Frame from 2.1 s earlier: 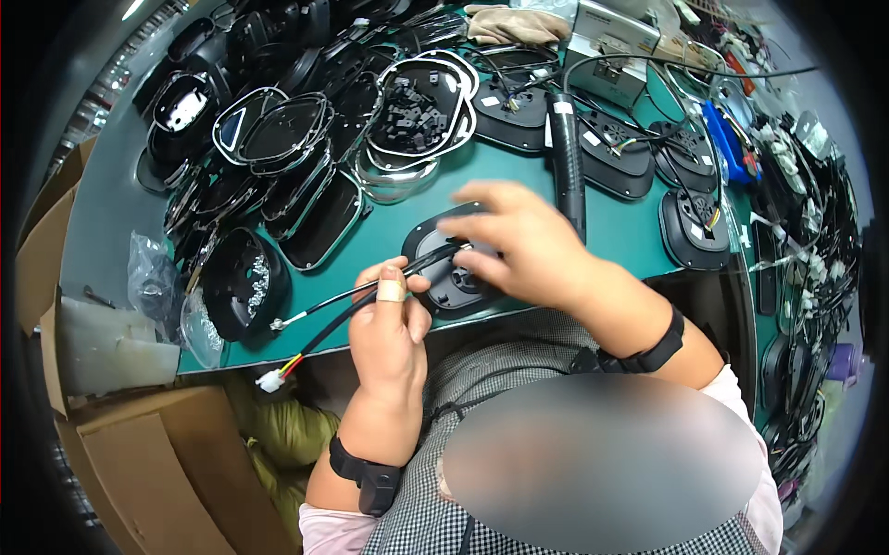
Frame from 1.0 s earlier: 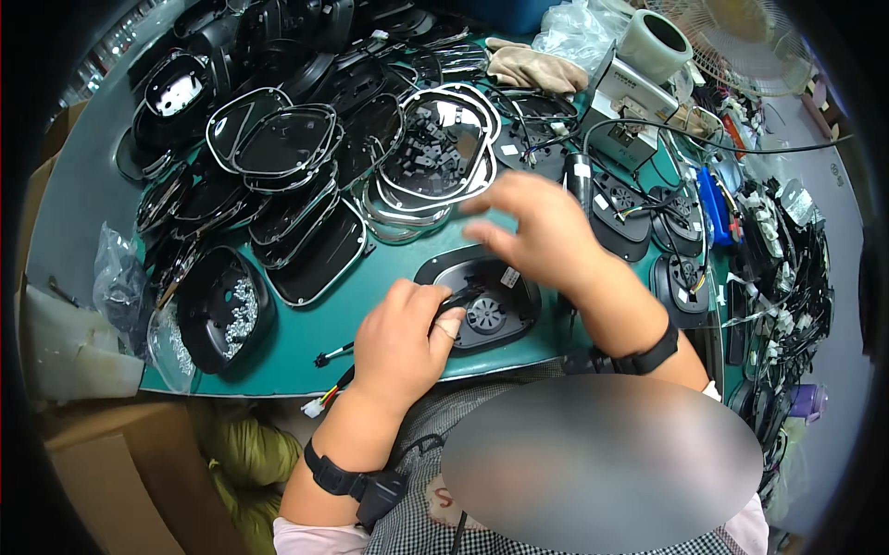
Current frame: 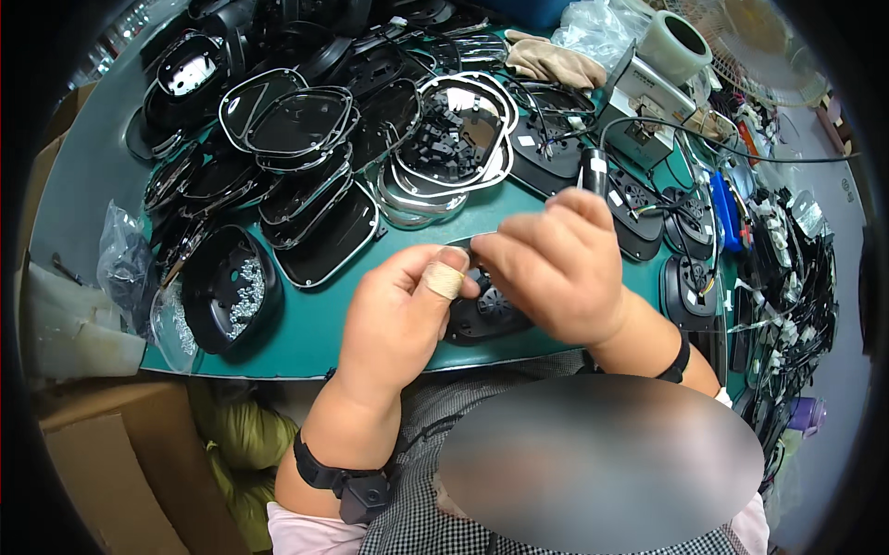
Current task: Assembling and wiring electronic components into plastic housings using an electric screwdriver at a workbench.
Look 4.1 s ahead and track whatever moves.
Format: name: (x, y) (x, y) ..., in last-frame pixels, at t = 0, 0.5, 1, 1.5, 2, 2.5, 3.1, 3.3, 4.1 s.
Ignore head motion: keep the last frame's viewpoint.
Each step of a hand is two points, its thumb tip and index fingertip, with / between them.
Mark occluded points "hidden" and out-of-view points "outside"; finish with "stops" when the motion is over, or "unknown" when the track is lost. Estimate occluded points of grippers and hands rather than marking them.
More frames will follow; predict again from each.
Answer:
black plastic housing with wires: (483, 294) (483, 294) (485, 286) (481, 281) (479, 283) (490, 282) (483, 275) stops
black electric screwdriver: (594, 180) (594, 180) (594, 180) (594, 180) (594, 180) (594, 180) (582, 227) (589, 229) (716, 216)
small black cable clip: (471, 251) (503, 336) (488, 294) (477, 290) (474, 287) (472, 282) hidden hidden (473, 277)
left hand: (455, 259)/(469, 269) (490, 346)/(485, 337) (461, 276)/(451, 296) (466, 299)/(458, 305) (466, 299)/(459, 300) (469, 295)/(450, 302) (475, 288)/(456, 294) (493, 293)/(466, 287) (265, 298)/(253, 296)
right hand: (500, 266)/(492, 241) (513, 348)/(511, 331) (498, 312)/(502, 297) (487, 302)/(499, 289) (486, 297)/(485, 279) (528, 273)/(525, 256) (580, 216)/(598, 182) (588, 222)/(603, 158) (727, 202)/(705, 142)

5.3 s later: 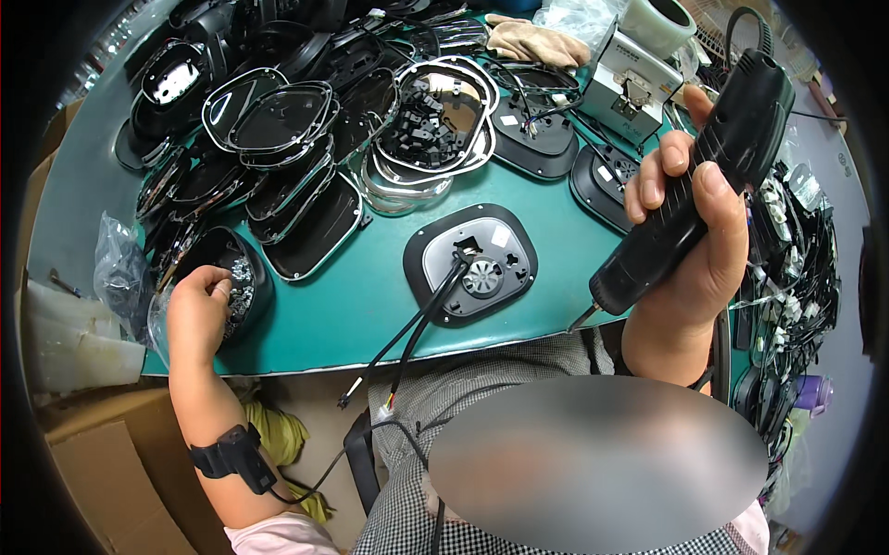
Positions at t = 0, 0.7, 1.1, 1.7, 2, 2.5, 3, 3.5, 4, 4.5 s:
black plastic housing with wires: (471, 262) (471, 262) (471, 262) (477, 266) (479, 287) (471, 291) (471, 288) (473, 289) (470, 284) (430, 268)
black electric screwdriver: (690, 191) (672, 253) (675, 245) (678, 208) (595, 163) (563, 160) (573, 162) (607, 190) (541, 163) (377, 153)
small black cable clip: (463, 261) (463, 261) (463, 261) (467, 263) (472, 285) (479, 291) (475, 291) (473, 292) hidden hidden
small silver screw: hidden (464, 332) (480, 305) (505, 262) (459, 230) (444, 234) (453, 232) (479, 258) (450, 248) hidden
left hand: (228, 283)/(227, 280) (452, 335)/(471, 326) (491, 343)/(486, 325) (463, 282)/(444, 275) (471, 304)/(453, 288) (480, 309)/(477, 305) (475, 313)/(466, 310) (466, 313)/(462, 309) (474, 307)/(465, 307) (477, 306)/(468, 288)
right hand: (718, 174)/(684, 92) (812, 313)/(738, 127) (809, 299)/(723, 123) (792, 244)/(720, 126) (656, 142)/(593, 114) (617, 136)/(557, 119) (642, 144)/(573, 119) (720, 246)/(604, 107) (611, 231)/(509, 137) (425, 320)/(409, 219)

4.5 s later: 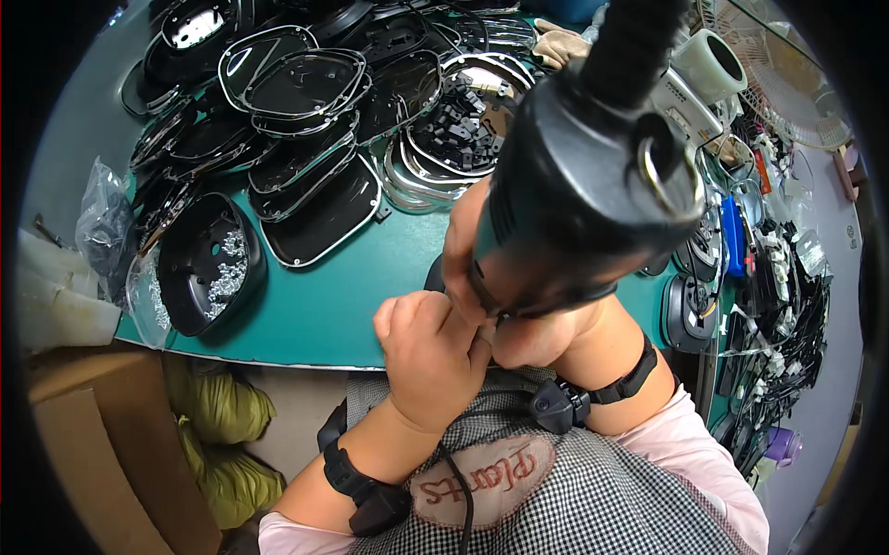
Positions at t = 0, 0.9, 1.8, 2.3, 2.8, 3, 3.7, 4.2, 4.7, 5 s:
black plastic housing with wires: (442, 275) (478, 273) (95, 409) hidden hidden hidden hidden hidden hidden hidden
black plastic housing with wires: (662, 237) (662, 237) (662, 237) (662, 237) (662, 237) (662, 237) (662, 237) (648, 228) (679, 223) (610, 297)
black electric screwdriver: (576, 201) (606, 253) (561, 268) (605, 231) (624, 250) (635, 259) (685, 304) (679, 292) (668, 282) (634, 246)
left hand: (487, 323)/(483, 304) (457, 312)/(443, 311) (84, 489)/(53, 409) unknown
right hand: (484, 370)/(456, 232) (577, 252)/(579, 235) (506, 281)/(520, 220) (586, 206)/(592, 185) (590, 227)/(601, 204) (616, 234)/(624, 215) (686, 289)/(681, 271) (668, 276)/(662, 265) (662, 258)/(656, 253) (617, 234)/(638, 215)

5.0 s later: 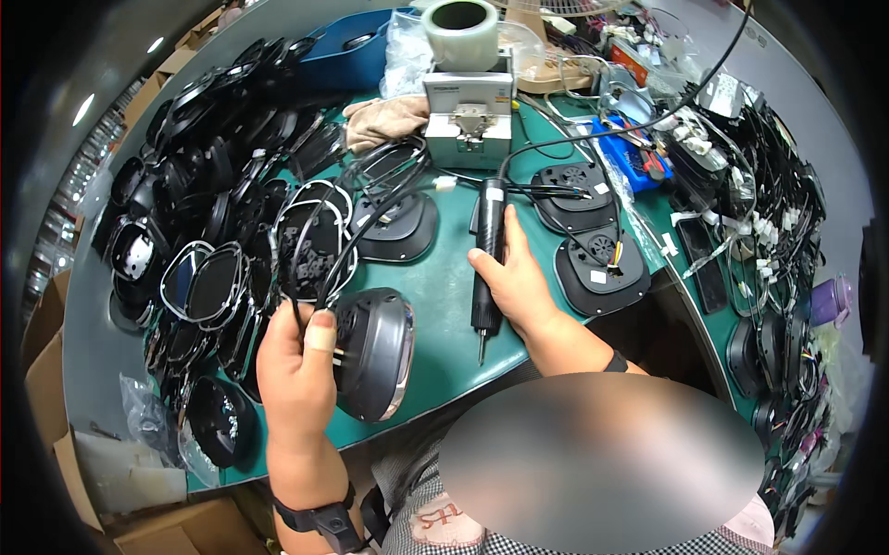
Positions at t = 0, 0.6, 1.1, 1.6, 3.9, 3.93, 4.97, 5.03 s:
black plastic housing with wires: (372, 354) (348, 371) (344, 409) (345, 403) (358, 396) (359, 401) (339, 371) (341, 369)
left hand: (323, 317)/(322, 332) (331, 396)/(323, 381) (311, 362)/(301, 321) (347, 332)/(352, 327) (310, 353)/(316, 351) (305, 358)/(312, 354) (343, 373)/(333, 382) (343, 370)/(334, 378)
right hand: (467, 256)/(497, 216) (381, 383)/(374, 296) (341, 367)/(335, 344) (267, 333)/(289, 314) (332, 359)/(333, 328) (336, 378)/(332, 351) (351, 366)/(355, 361) (351, 359)/(353, 352)

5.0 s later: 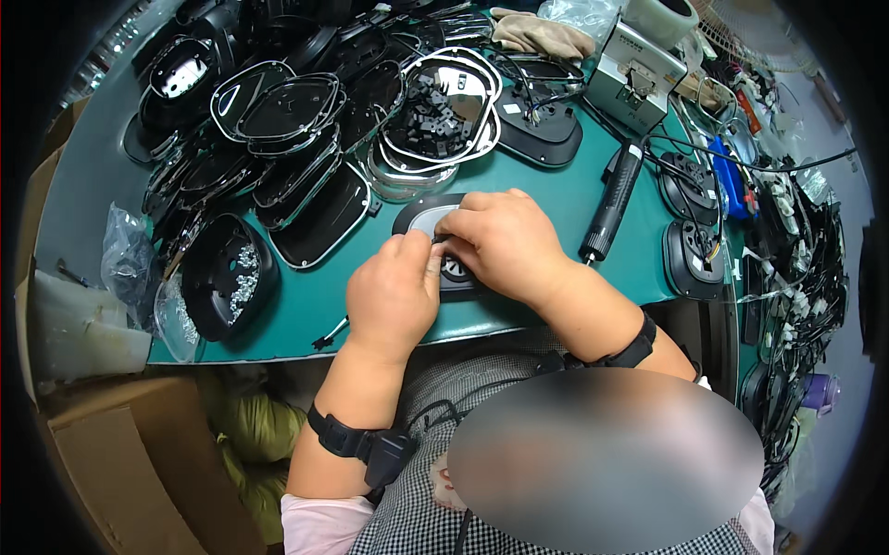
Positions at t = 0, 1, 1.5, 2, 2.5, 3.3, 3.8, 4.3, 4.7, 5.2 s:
black electric screwdriver: (613, 203) (613, 203) (613, 203) (613, 203) (613, 203) (613, 203) (608, 205) (626, 204) (687, 175) (701, 170)
small black cable clip: hidden (464, 86) (463, 253) (445, 243) (440, 248) (432, 243) (438, 240) stops
left hand: (437, 250)/(422, 256) (441, 255)/(424, 259) (430, 248)/(430, 256) (435, 252)/(430, 264) (439, 258)/(429, 259) (436, 255)/(420, 257) (445, 256)/(414, 259) (411, 263)/(374, 254) (257, 271)/(253, 259) (240, 268)/(236, 263)
right hand: (452, 241)/(456, 234) (472, 85)/(466, 77) (474, 260)/(479, 247) (456, 246)/(460, 235) (455, 251)/(453, 236) (449, 246)/(445, 237) (610, 179)/(625, 157) (626, 189)/(644, 140) (683, 157)/(684, 136) (726, 140)/(692, 94)

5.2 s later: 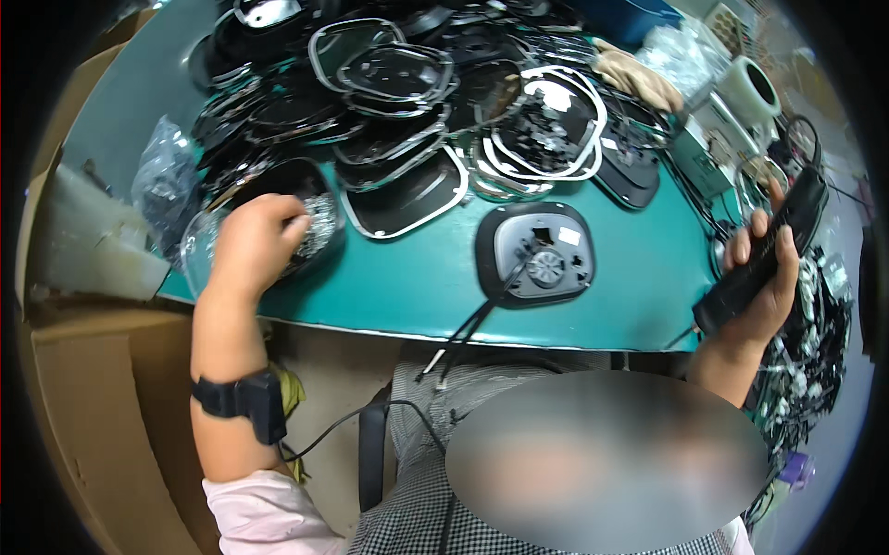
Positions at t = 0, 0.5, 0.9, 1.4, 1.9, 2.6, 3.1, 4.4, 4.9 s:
black plastic housing with wires: (535, 254) (535, 254) (535, 254) (535, 254) (556, 298) (542, 300) (552, 300) (544, 299) (553, 298)
black electric screwdriver: (763, 253) (753, 311) (748, 304) (754, 305) (736, 246) (662, 211) (697, 234) (670, 199) (692, 201)
small black cable clip: (528, 250) (528, 250) (528, 250) (528, 250) (547, 290) (547, 301) (552, 296) hidden (549, 292)
small silver screw: hidden (556, 329) (567, 329) (593, 316) (592, 255) (542, 239) (575, 246) hidden hidden
left hand: (302, 221)/(298, 214) (555, 324)/(553, 322) (567, 325)/(566, 332) (555, 298)/(535, 254) (537, 302)/(537, 291) (543, 317)/(544, 310) (541, 313)/(538, 304) stops
right hand: (787, 234)/(769, 185) (830, 391)/(823, 243) (827, 360)/(809, 243) (826, 361)/(811, 254) (814, 288)/(776, 200) (722, 206)/(670, 168) (773, 269)/(731, 191) (655, 312)/(597, 197) (767, 256)/(676, 158)

